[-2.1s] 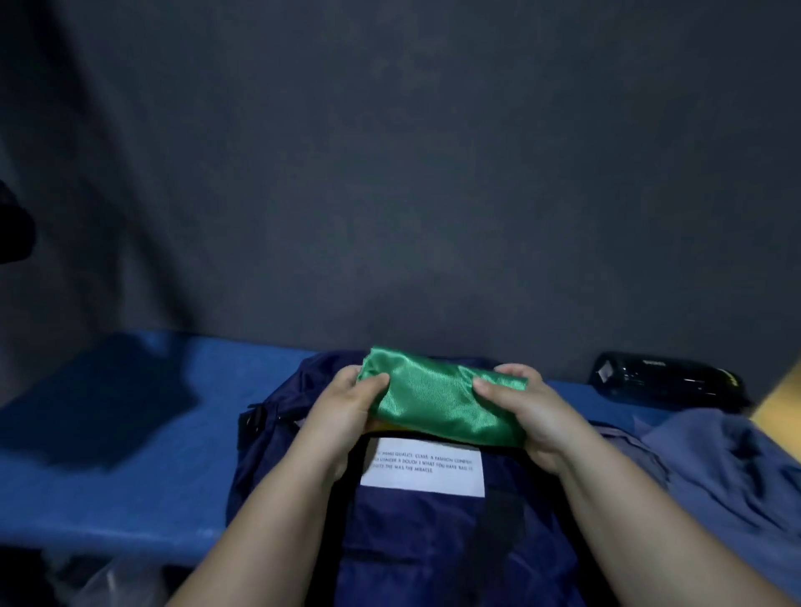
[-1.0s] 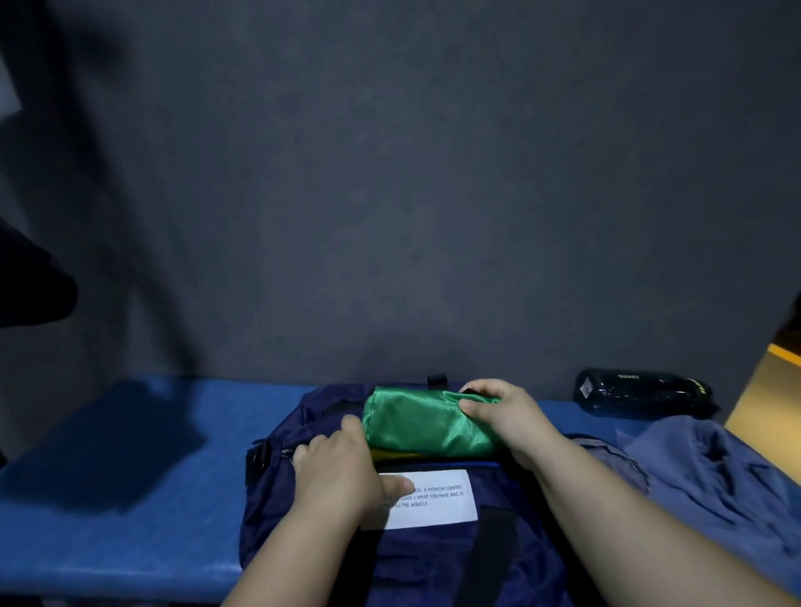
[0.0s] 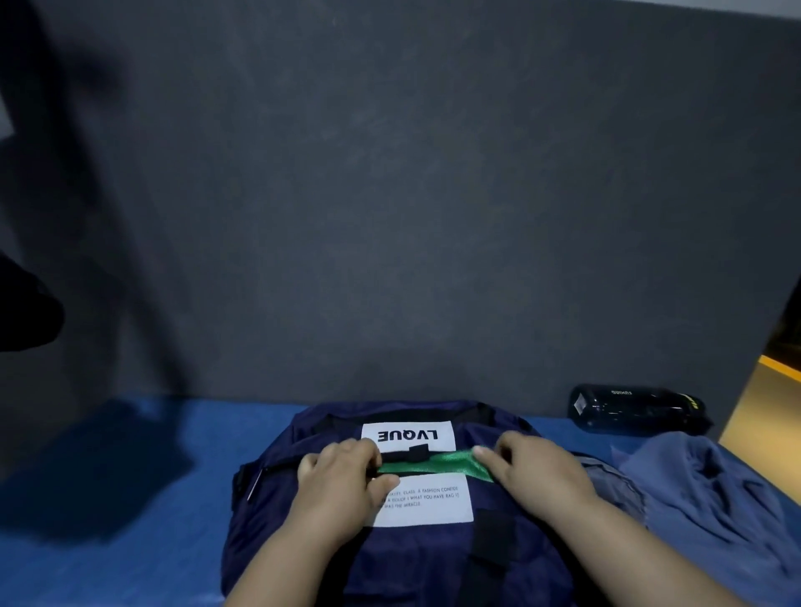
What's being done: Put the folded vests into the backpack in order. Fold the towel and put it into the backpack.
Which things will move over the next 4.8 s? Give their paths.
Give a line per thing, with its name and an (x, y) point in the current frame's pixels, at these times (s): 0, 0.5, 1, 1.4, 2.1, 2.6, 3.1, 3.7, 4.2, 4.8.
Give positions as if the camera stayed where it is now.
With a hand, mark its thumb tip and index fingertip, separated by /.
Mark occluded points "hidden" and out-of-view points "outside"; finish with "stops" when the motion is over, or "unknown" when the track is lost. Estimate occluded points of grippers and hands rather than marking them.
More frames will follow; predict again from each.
navy duffel bag: (413, 519) (411, 528) (412, 511) (394, 468) (344, 435) (338, 470) (288, 454) stops
blue-purple towel: (713, 513) (713, 513) (713, 513) (713, 513) (713, 513) (713, 513) (713, 513) (722, 516) (697, 506) (682, 524)
left hand: (397, 464)/(380, 460) (273, 455)/(223, 473) (262, 429)/(247, 458) (254, 365)/(229, 373) (204, 332)/(169, 334) (335, 363)/(305, 336) (583, 468)/(569, 442) (676, 480)/(670, 484) (595, 470)/(594, 475) (607, 501)/(607, 511)
right hand: (475, 442)/(498, 451) (534, 445)/(549, 476) (537, 404)/(553, 443) (532, 344)/(548, 370) (466, 321)/(479, 345) (468, 386)/(484, 396) (708, 506)/(714, 488) (710, 496)/(712, 482) (661, 522)/(646, 502) (674, 491)/(666, 482)

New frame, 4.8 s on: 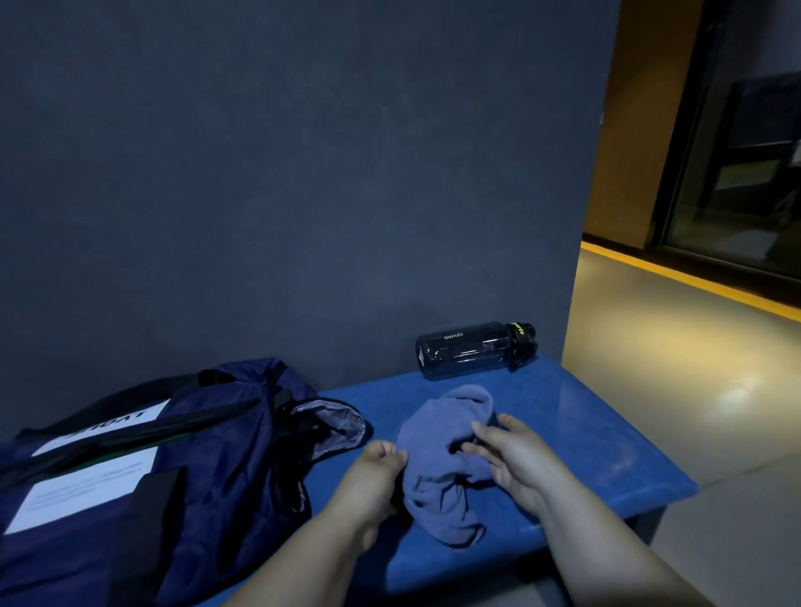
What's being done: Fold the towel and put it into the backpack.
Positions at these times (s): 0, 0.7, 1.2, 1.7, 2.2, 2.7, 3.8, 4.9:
blue-purple towel: (444, 463) (383, 484) (333, 529) outside outside (325, 547) (470, 436) (470, 460)
left hand: (404, 454)/(398, 465) (363, 417)/(354, 412) (230, 441)/(241, 383) (201, 471)/(237, 475) (181, 434)/(191, 419) (100, 321)/(97, 301) (303, 315)/(309, 312) (372, 493)/(368, 494)
right hand: (468, 426)/(467, 418) (418, 425)/(423, 390) (459, 317)/(444, 322) (490, 231)/(483, 251) (496, 238)/(485, 255) (533, 247)/(526, 282) (578, 305)/(613, 317) (578, 542)/(604, 523)

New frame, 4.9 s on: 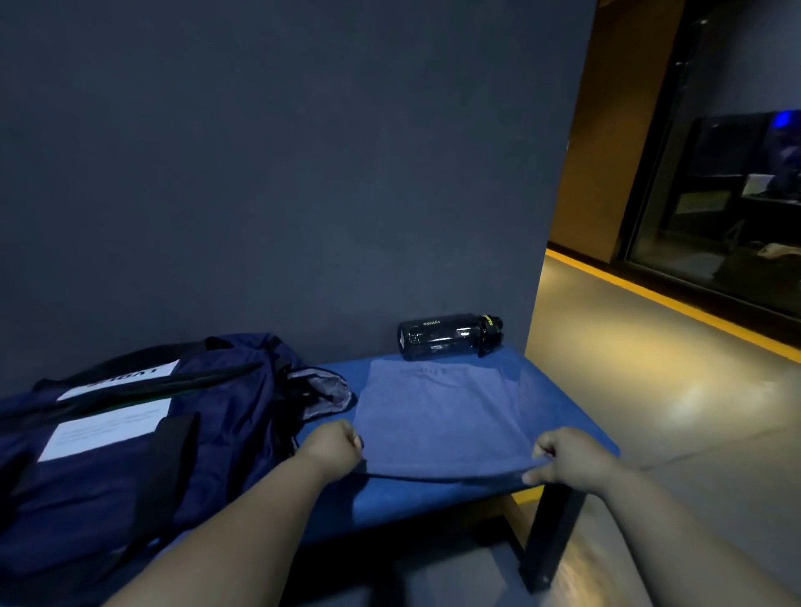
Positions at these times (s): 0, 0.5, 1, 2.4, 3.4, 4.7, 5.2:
blue-purple towel: (441, 419) (441, 435) (441, 432) (451, 446) (439, 435) (443, 414) (451, 410)
left hand: (356, 447)/(354, 447) (354, 447)/(348, 445) (411, 439)/(400, 410) (423, 419)/(409, 391) (376, 509)/(402, 473) (363, 453)/(365, 458) (365, 409)/(374, 416)
right hand: (522, 485)/(543, 470) (514, 492)/(543, 492) (469, 442)/(478, 412) (527, 389)/(532, 384) (482, 466)/(470, 470) (526, 438)/(533, 445) (538, 395)/(532, 409)

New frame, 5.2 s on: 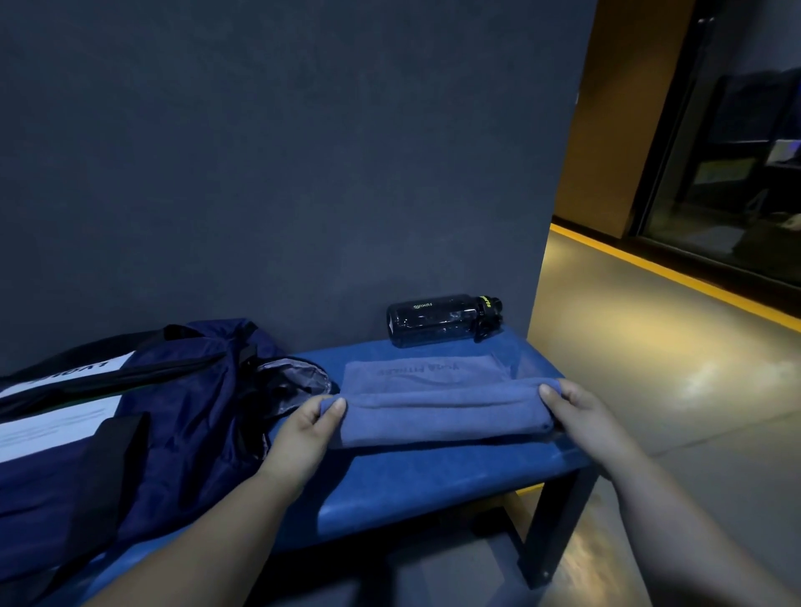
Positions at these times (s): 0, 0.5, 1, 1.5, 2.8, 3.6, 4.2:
left hand: (341, 403)/(351, 410) (344, 386)/(344, 409) (351, 384)/(342, 397) (345, 413)/(329, 398) (336, 417)/(340, 409) (402, 439)/(397, 398) (351, 439)/(361, 428)
right hand: (537, 385)/(530, 401) (506, 410)/(523, 415) (537, 399)/(530, 405) (526, 440)/(546, 438) (519, 399)/(529, 414) (467, 425)/(479, 393) (522, 447)/(509, 416)

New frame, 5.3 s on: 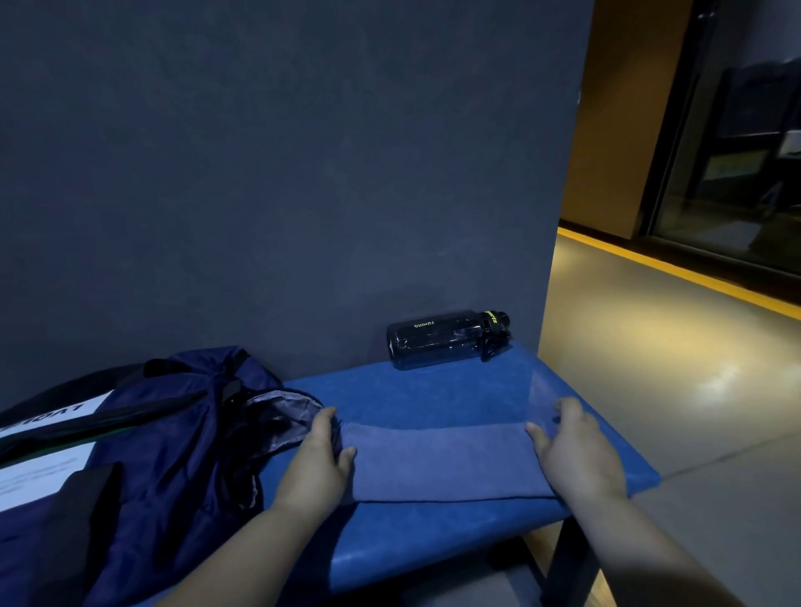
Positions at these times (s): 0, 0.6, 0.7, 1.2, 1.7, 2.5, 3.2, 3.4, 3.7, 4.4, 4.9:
blue-purple towel: (444, 463) (446, 464) (446, 464) (446, 464) (451, 463) (426, 462) (409, 464) (409, 464) (417, 458) (409, 451) (409, 456)
left hand: (350, 449)/(336, 412) (430, 463)/(411, 425) (415, 469)/(399, 423) (416, 461)/(390, 424) (462, 475)/(461, 436) (433, 430)/(428, 403) (439, 464)/(430, 427) (437, 464)/(430, 426) (434, 461)/(423, 424) (386, 415)/(368, 403) (397, 446)/(396, 408)
right hand: (532, 421)/(553, 408) (470, 464)/(468, 419) (473, 450)/(486, 419) (516, 442)/(561, 436) (519, 442)/(548, 432) (474, 439)/(464, 412) (460, 457)/(473, 419) (452, 453)/(491, 464) (447, 462)/(475, 459) (424, 480)/(401, 440) (417, 451)/(413, 414)

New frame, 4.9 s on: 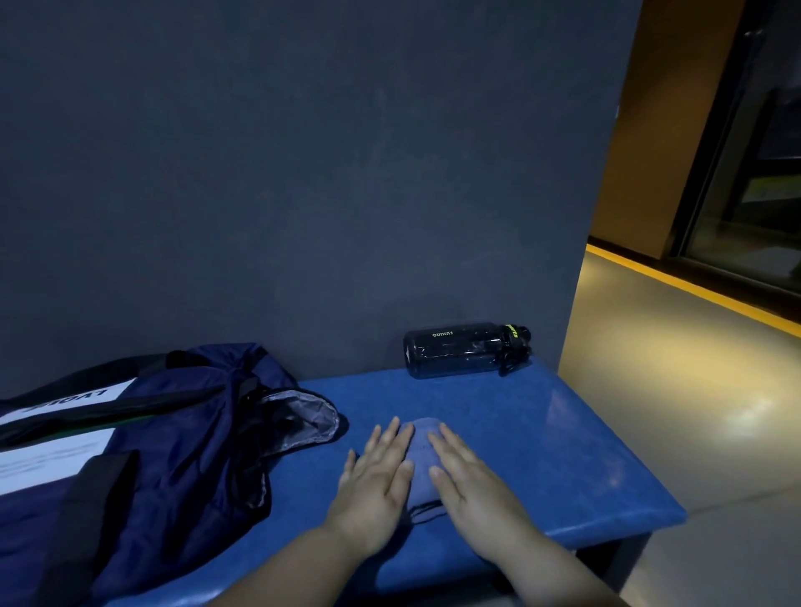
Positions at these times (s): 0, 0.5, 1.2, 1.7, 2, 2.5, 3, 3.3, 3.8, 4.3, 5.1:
navy duffel bag: (119, 469) (119, 469) (119, 469) (119, 469) (119, 469) (155, 479) (130, 484) (145, 481) (159, 475) (156, 472) (154, 479)
blue-purple towel: (422, 466) (422, 466) (412, 467) (321, 474) (218, 450) (88, 387) (81, 380) (92, 401) (129, 406) (129, 406) hidden
left hand: (408, 457)/(410, 418) (412, 470)/(402, 428) (391, 430)/(373, 409) (295, 429)/(285, 449) (128, 406)/(140, 417) (65, 441)/(66, 415) (5, 446)/outside (31, 425)/(24, 410) (101, 435)/(128, 415) (86, 423)/(128, 412) (27, 451)/(101, 387)
right hand: (429, 464)/(427, 425) (428, 472)/(425, 432) (404, 475)/(428, 458) (311, 485)/(309, 462) (192, 458)/(232, 420) (71, 388)/(114, 358) (71, 388)/(110, 348) (81, 425)/(112, 406) (160, 371)/(182, 357) (157, 314)/(166, 339) (191, 384)/(213, 413)

